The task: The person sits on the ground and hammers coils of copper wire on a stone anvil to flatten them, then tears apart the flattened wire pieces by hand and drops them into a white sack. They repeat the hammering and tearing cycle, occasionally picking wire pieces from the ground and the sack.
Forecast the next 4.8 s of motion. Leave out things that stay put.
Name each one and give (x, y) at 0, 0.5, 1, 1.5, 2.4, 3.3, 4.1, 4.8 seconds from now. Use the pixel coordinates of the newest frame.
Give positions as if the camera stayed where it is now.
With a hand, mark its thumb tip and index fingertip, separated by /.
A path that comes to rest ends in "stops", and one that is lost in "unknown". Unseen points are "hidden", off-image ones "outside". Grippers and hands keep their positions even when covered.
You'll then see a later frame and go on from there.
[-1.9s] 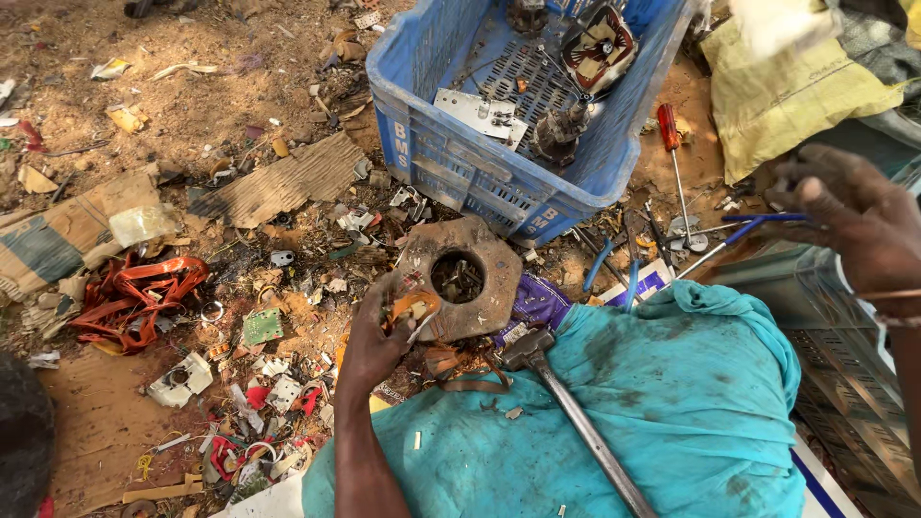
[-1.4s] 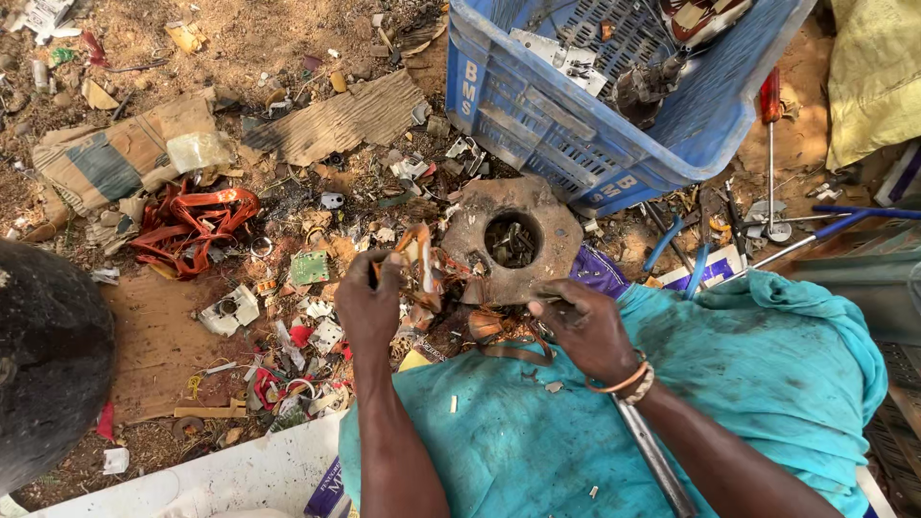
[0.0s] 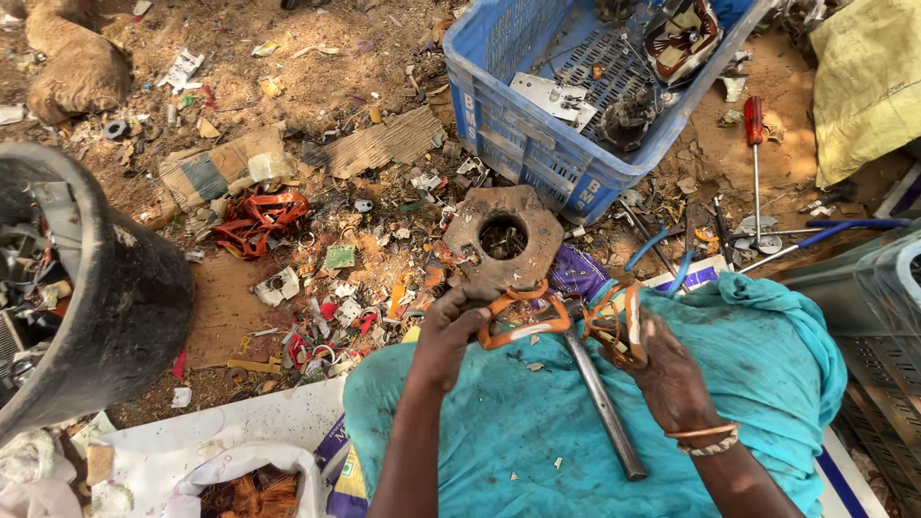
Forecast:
copper wire coil bundle with white strips: (616, 324) (580, 335) (379, 378) (289, 496) stops
copper wire loop: (524, 317) (543, 348) (337, 422) hidden hidden hidden hidden hidden
white sack of copper wire: (247, 485) (247, 485) (247, 485) (257, 515) outside (274, 461) stops
small copper winding on a metal core: hidden hidden hidden hidden hidden (441, 272) (443, 262) (486, 276)
left hand: (492, 313)/(498, 299) (554, 357)/(542, 331) (355, 424)/(334, 421) outside outside (468, 296)/(455, 291) (435, 271)/(434, 263) (460, 260)/(459, 257)
right hand: (648, 331)/(624, 305) (576, 356)/(567, 330) (580, 372)/(566, 353) (544, 368)/(532, 354) (274, 480)/(257, 463) (579, 427)/(573, 413) (499, 304)/(498, 287) (485, 286)/(490, 260)

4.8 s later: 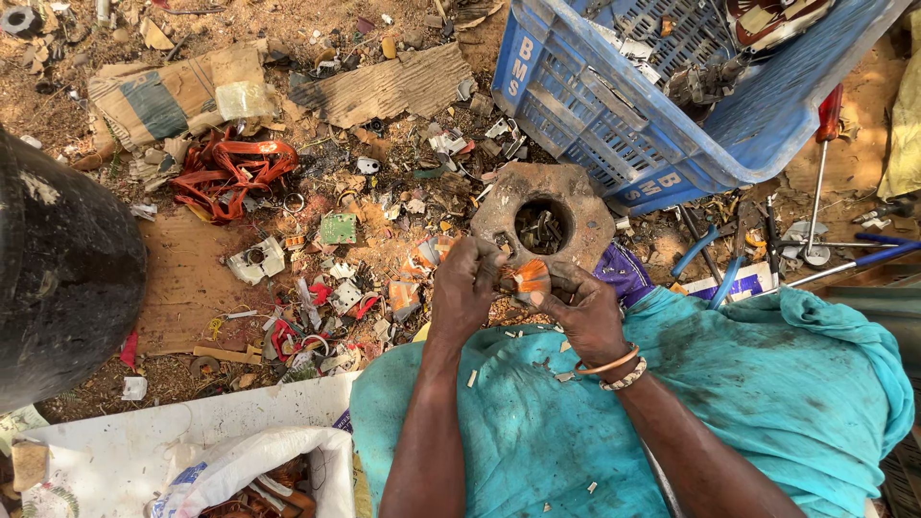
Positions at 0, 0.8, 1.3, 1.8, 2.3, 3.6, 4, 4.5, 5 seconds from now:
metal hammer: (655, 468) (655, 468) (655, 468) (655, 468) (655, 468) (612, 337) (587, 312) (629, 359) (551, 349)
small copper winding on a metal core: (530, 279) (591, 280) (588, 281) (526, 276) (556, 263) (531, 269) (541, 269) (555, 268) (560, 266)
left hand: (499, 257)/(498, 253) (505, 289)/(510, 263) (525, 290)/(520, 274) (513, 278)/(510, 264) (509, 258)/(498, 263) (508, 268)/(509, 254) (508, 266)/(510, 253) (523, 284)/(519, 249) (517, 290)/(516, 251)
right hand: (531, 294)/(534, 260) (613, 264)/(612, 255) (575, 283)/(584, 261) (527, 276)/(521, 258) (542, 268)/(550, 242) (590, 344)/(601, 289) (580, 324)/(572, 268) (609, 367)/(615, 318) (551, 308)/(549, 290)

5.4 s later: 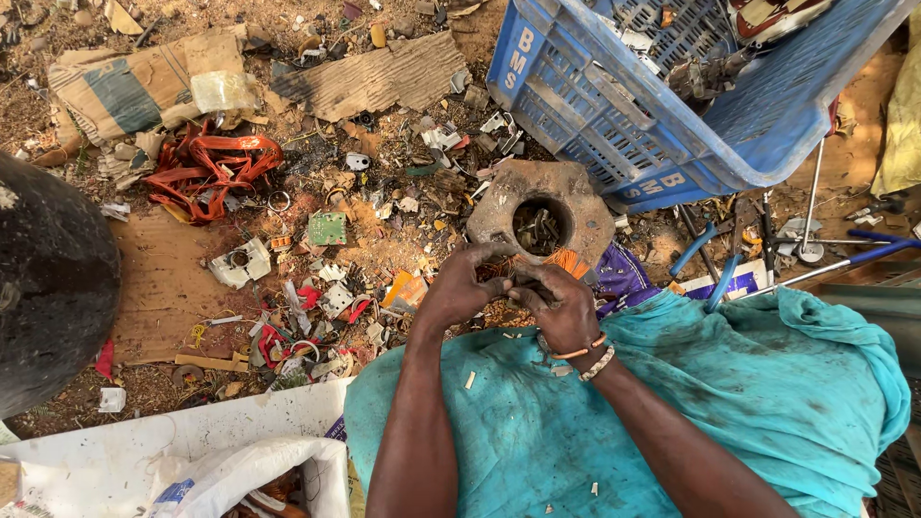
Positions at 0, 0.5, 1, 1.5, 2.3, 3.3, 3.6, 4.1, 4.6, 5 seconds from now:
metal hammer: (561, 366) (561, 366) (561, 366) (561, 366) (561, 366) (561, 366) (561, 366) (561, 366) (561, 366) (616, 398)
small copper winding on a metal core: (561, 265) (558, 263) (559, 260) (563, 261) (557, 263) (541, 259) (527, 269) (532, 267) (537, 274) (544, 278)
left hand: (511, 283)/(513, 250) (508, 264)/(516, 253) (514, 278)/(511, 265) (517, 281)/(510, 270) (511, 286)/(511, 273) (518, 265)/(523, 242) (518, 270)/(527, 247) (519, 279)/(522, 263) (519, 276)/(518, 265) (523, 273)/(516, 257)
right hand: (510, 285)/(509, 259) (507, 288)/(515, 265) (515, 278)/(517, 262) (529, 267)/(530, 260) (556, 262)/(563, 242) (510, 262)/(532, 202) (533, 283)/(523, 247) (543, 263)/(537, 247) (543, 276)/(553, 277) (589, 400)/(617, 372)

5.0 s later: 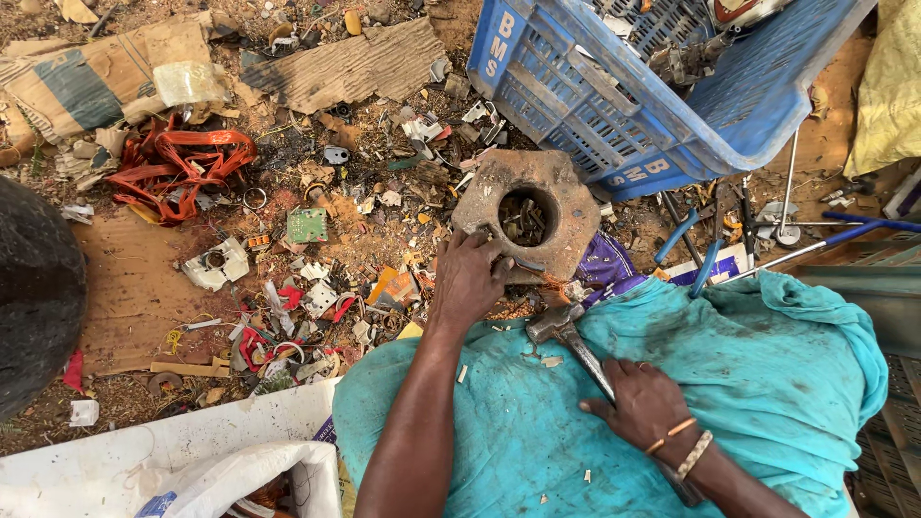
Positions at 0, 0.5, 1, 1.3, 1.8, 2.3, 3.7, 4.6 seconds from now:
metal hammer: (604, 386) (633, 410) (594, 314) (602, 311) (629, 314) (598, 398) (606, 390) (606, 390)
left hand: (509, 264)/(502, 248) (506, 252)/(496, 239) (509, 261)/(511, 248) (510, 269)/(516, 250) (512, 270)/(514, 248) (518, 274)/(518, 253) (529, 258)/(523, 252) (546, 261)/(536, 235)
right hand: (578, 388)/(605, 360) (593, 397)/(594, 354) (589, 331)/(582, 273) (601, 333)/(594, 269) (618, 338)/(619, 272) (575, 388)/(572, 352) (585, 224)/(569, 222) (395, 275)/(370, 179)

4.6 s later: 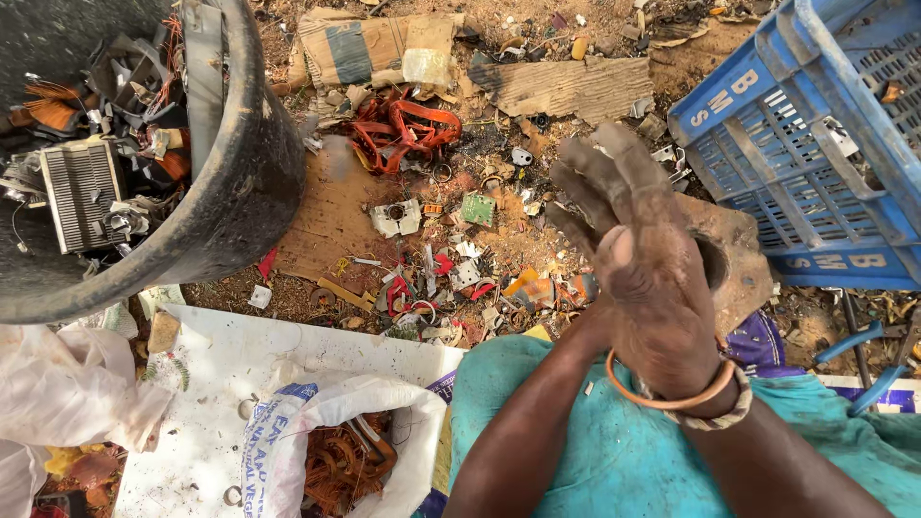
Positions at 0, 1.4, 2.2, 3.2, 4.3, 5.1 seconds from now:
metal hammer: (725, 469) (725, 469) (725, 469) (724, 472) (781, 406) (776, 399)
small copper winding on a metal core: hidden (685, 329) (695, 337) (684, 316) (673, 307) (673, 315)
left hand: (702, 317)/(698, 289) (684, 347)/(672, 310) (672, 350)/(679, 316) (648, 309)/(660, 295) (658, 308)/(665, 298) (643, 305)/(660, 294)
right hand: (633, 269)/(619, 185) (712, 332)/(686, 333) (716, 338)/(695, 345) (691, 466)/(683, 431) (741, 417)/(756, 353) (744, 416)/(761, 354)

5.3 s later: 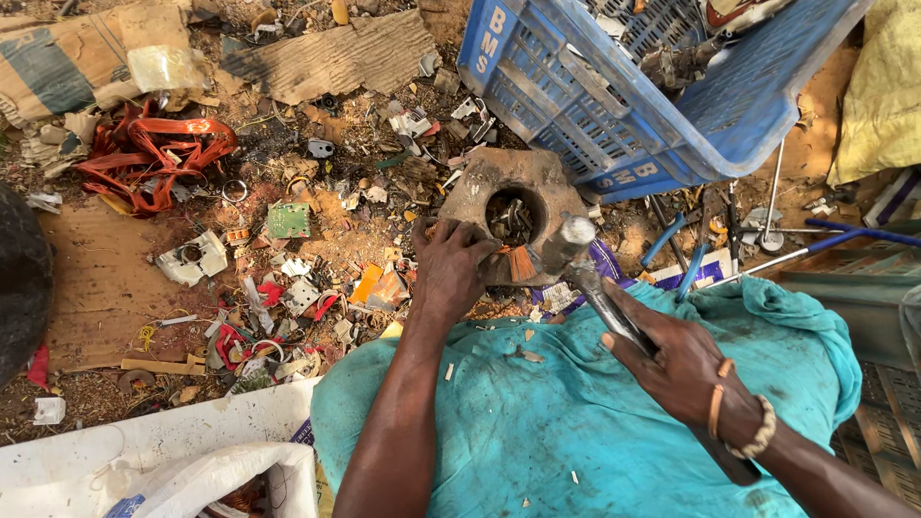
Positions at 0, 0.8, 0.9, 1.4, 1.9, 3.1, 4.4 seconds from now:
metal hammer: (630, 331) (590, 402) (596, 390) (603, 382) stops
small copper winding on a metal core: (520, 262) (524, 265) (523, 261) (534, 267) (532, 268) (514, 271) (511, 283)
left hand: (488, 266)/(495, 248) (515, 288)/(513, 244) (518, 286)/(514, 240) (518, 262)/(522, 254) (512, 258)/(514, 253) (507, 260)/(507, 258) (498, 264)/(494, 256)
right hand: (603, 344)/(607, 281) (573, 384)/(572, 351) (575, 370)/(575, 334) (547, 280)/(544, 263) (533, 267)/(531, 248) (525, 267)/(525, 253) (520, 277)/(517, 269)

